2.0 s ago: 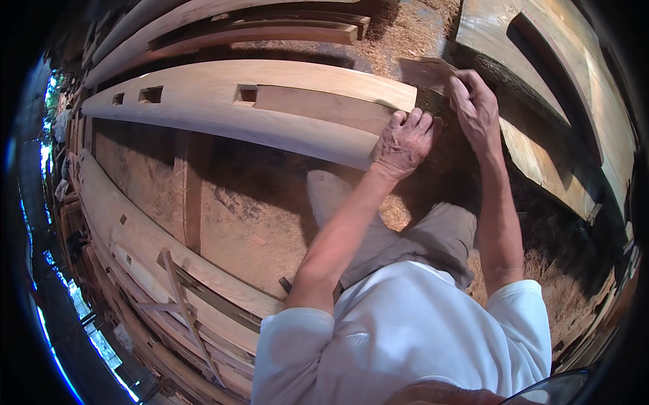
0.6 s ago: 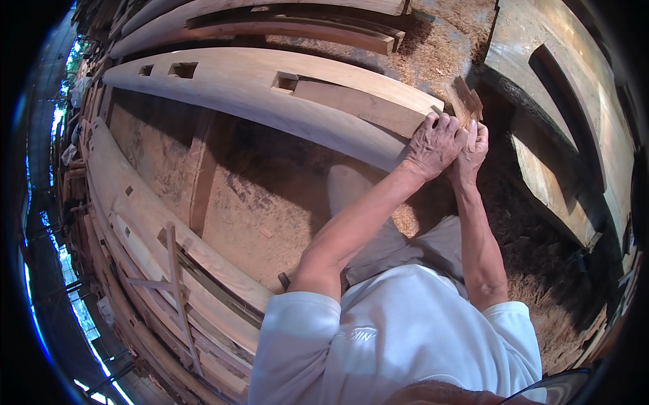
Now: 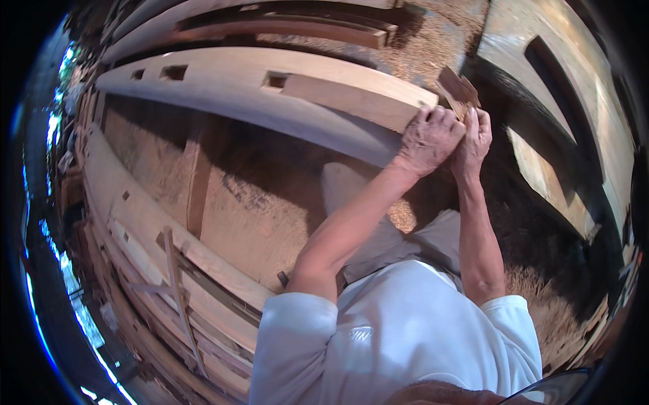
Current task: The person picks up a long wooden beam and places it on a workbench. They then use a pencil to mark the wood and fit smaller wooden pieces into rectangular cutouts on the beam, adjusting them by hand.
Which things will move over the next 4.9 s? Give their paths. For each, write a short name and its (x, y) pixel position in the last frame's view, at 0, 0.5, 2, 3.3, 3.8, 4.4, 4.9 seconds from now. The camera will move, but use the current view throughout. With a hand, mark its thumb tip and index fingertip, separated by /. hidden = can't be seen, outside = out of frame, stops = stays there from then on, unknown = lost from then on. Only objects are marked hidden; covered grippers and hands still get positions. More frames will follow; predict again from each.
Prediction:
flat brown wooden slat: (357, 101) (361, 102) (365, 110) (411, 125) (379, 111) stops
thin jagged wood shim: (457, 91) (431, 99) (402, 109) (395, 36) (278, 28) (343, 45) (413, 82)
yellow and black pencil: hidden hidden (429, 163) (466, 174) (440, 165) (434, 161) (435, 164)
left hand: (453, 134)/(454, 127) (447, 139)/(449, 131) (413, 161)/(423, 146) (383, 30)/(407, 20) (266, 25)/(274, 13) (336, 40)/(346, 32) (402, 75)/(415, 71)
right hand: (471, 110)/(463, 112) (442, 96)/(446, 93) (440, 118)/(431, 130) (480, 133)/(467, 141) (460, 122)/(445, 129) (451, 119)/(438, 129) (450, 118)/(438, 131)

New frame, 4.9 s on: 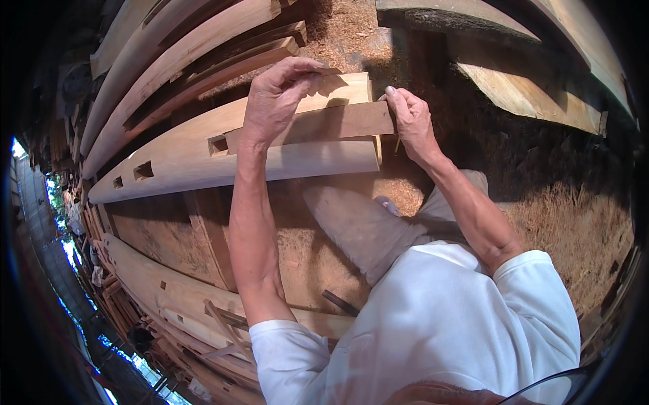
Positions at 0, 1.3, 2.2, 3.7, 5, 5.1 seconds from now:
thin jagged wood shim: (326, 81) (329, 78) (323, 96) (322, 103) stops
left hand: (311, 82)/(321, 69) (317, 82)/(325, 68) (308, 99)/(315, 91) (316, 104)/(318, 96) (315, 110)/(316, 102) (317, 111)/(317, 102)
right hand: (389, 90)/(385, 109) (394, 87)/(384, 106) (383, 84)/(381, 106) (409, 89)/(398, 101) stops

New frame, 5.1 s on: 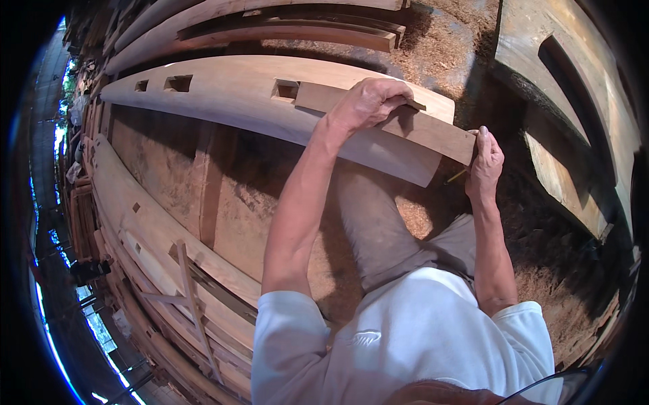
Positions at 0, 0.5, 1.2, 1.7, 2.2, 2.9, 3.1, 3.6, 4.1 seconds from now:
flat brown wooden slat: (393, 119) (389, 115) (391, 119) (392, 118) (387, 118) (382, 113) (388, 107) (392, 115) (392, 115)
yellow and black pencil: (457, 175) (454, 175) (462, 176) (460, 176) (458, 175) (457, 171) (464, 173) (513, 170) (551, 169)
left hand: (407, 104)/(410, 97) (403, 100)/(407, 94) (402, 101)/(407, 96) (403, 100)/(409, 95) (402, 100)/(407, 95) (398, 102)/(401, 96) (398, 98)/(403, 93) (390, 99)/(396, 95) (392, 99)/(399, 93)
right hand: (484, 128)/(470, 137) (476, 123)/(463, 133) (482, 127)/(470, 137) (479, 127)/(467, 135) (478, 124)/(467, 132) (471, 121)/(460, 137) (473, 119)/(463, 132) (524, 138)/(530, 141) (475, 152)/(491, 119)

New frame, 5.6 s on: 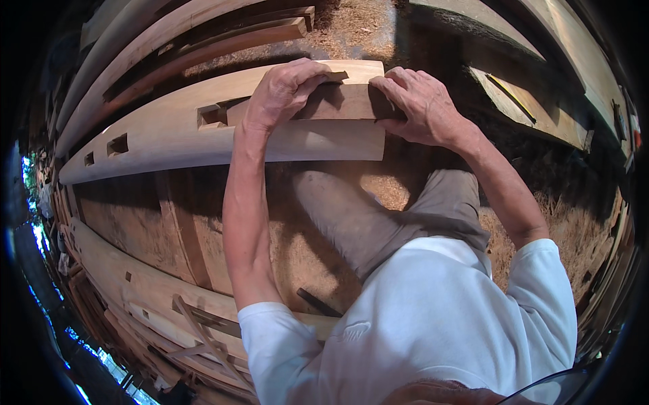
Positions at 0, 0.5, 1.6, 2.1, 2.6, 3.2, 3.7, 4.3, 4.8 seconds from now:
flat brown wooden slat: (316, 102) (325, 102) (312, 105) (316, 105) (311, 116) (310, 141) (310, 112) (307, 106) (329, 96)
thin jagged wood shim: (333, 76) (332, 83) (338, 82) (335, 84) (334, 85) (334, 90) (335, 85) (329, 85) (329, 85)
long reddish-brown wooden block: (537, 34) (537, 34) (537, 34) (537, 34) (537, 34) (537, 34) (537, 34) (537, 34) (523, 12)
left hand: (319, 80)/(327, 71) (325, 82)/(331, 74) (322, 85)/(329, 74) (323, 87)/(328, 76) (316, 88)/(321, 80) (314, 98)/(316, 90) (314, 87)/(316, 81) (294, 122)/(274, 90) (308, 111)/(289, 79)
right hand: (388, 122)/(375, 81) (389, 121)/(379, 83) (372, 121)/(376, 83) (369, 123)/(376, 87) (370, 128)/(384, 90) (373, 130)/(392, 100) (369, 125)/(377, 89) (372, 124)/(383, 86) (539, 33)/(546, 28)

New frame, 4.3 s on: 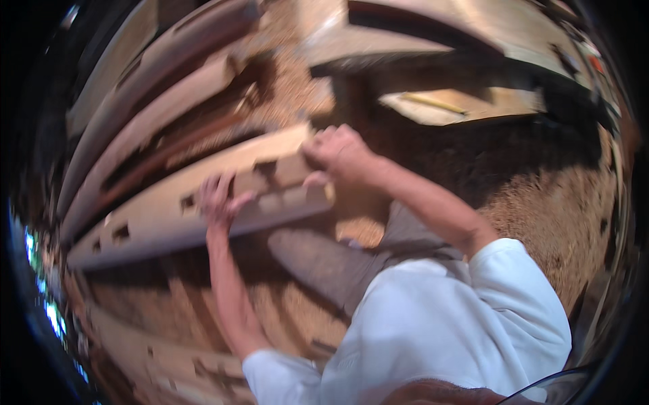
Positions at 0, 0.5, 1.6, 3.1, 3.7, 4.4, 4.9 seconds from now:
long reddish-brown wooden block: (426, 24) (417, 16) (355, 168) (338, 182) (331, 187) stops
left hand: (255, 195)/(233, 173) (263, 183)/(241, 161) (259, 190)/(236, 169) stops
right hand: (310, 180)/(310, 145) (440, 26)/(446, 17) (386, 183)/(360, 148) (371, 192)/(346, 162) (367, 196)/(339, 164) (366, 197)/(342, 169) (369, 197)/(342, 169)

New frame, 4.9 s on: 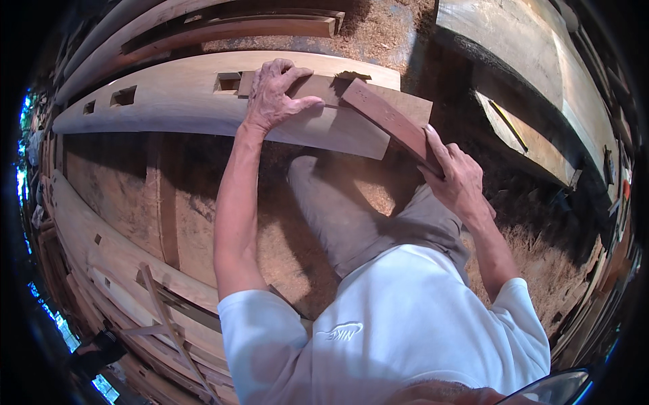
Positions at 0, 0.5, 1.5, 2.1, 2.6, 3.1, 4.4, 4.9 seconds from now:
flat brown wooden slat: (335, 92) (334, 95) (345, 99) (336, 100) (341, 104) (345, 104) (334, 96) (333, 97)
thin jagged wood shim: (353, 76) (353, 76) (353, 76) (353, 76) (353, 76) (366, 79) (274, 116) (290, 135)
long reddish-brown wooden block: (418, 140) (417, 148) (460, 143) (437, 172) stops
left hand: (319, 105)/(308, 74) (319, 105)/(307, 73) (279, 95)/(266, 81) (228, 84)/(228, 82) (257, 85)/(248, 87) (340, 87)/(345, 77) (243, 136)/(250, 119) (259, 153)/(269, 134)
right hand: (426, 171)/(425, 130) (425, 172)/(419, 131) (449, 179)/(472, 143) (428, 123)/(418, 116) (418, 109)/(405, 112) (415, 110)/(404, 112) (415, 105)/(406, 99) (413, 105)/(403, 100)

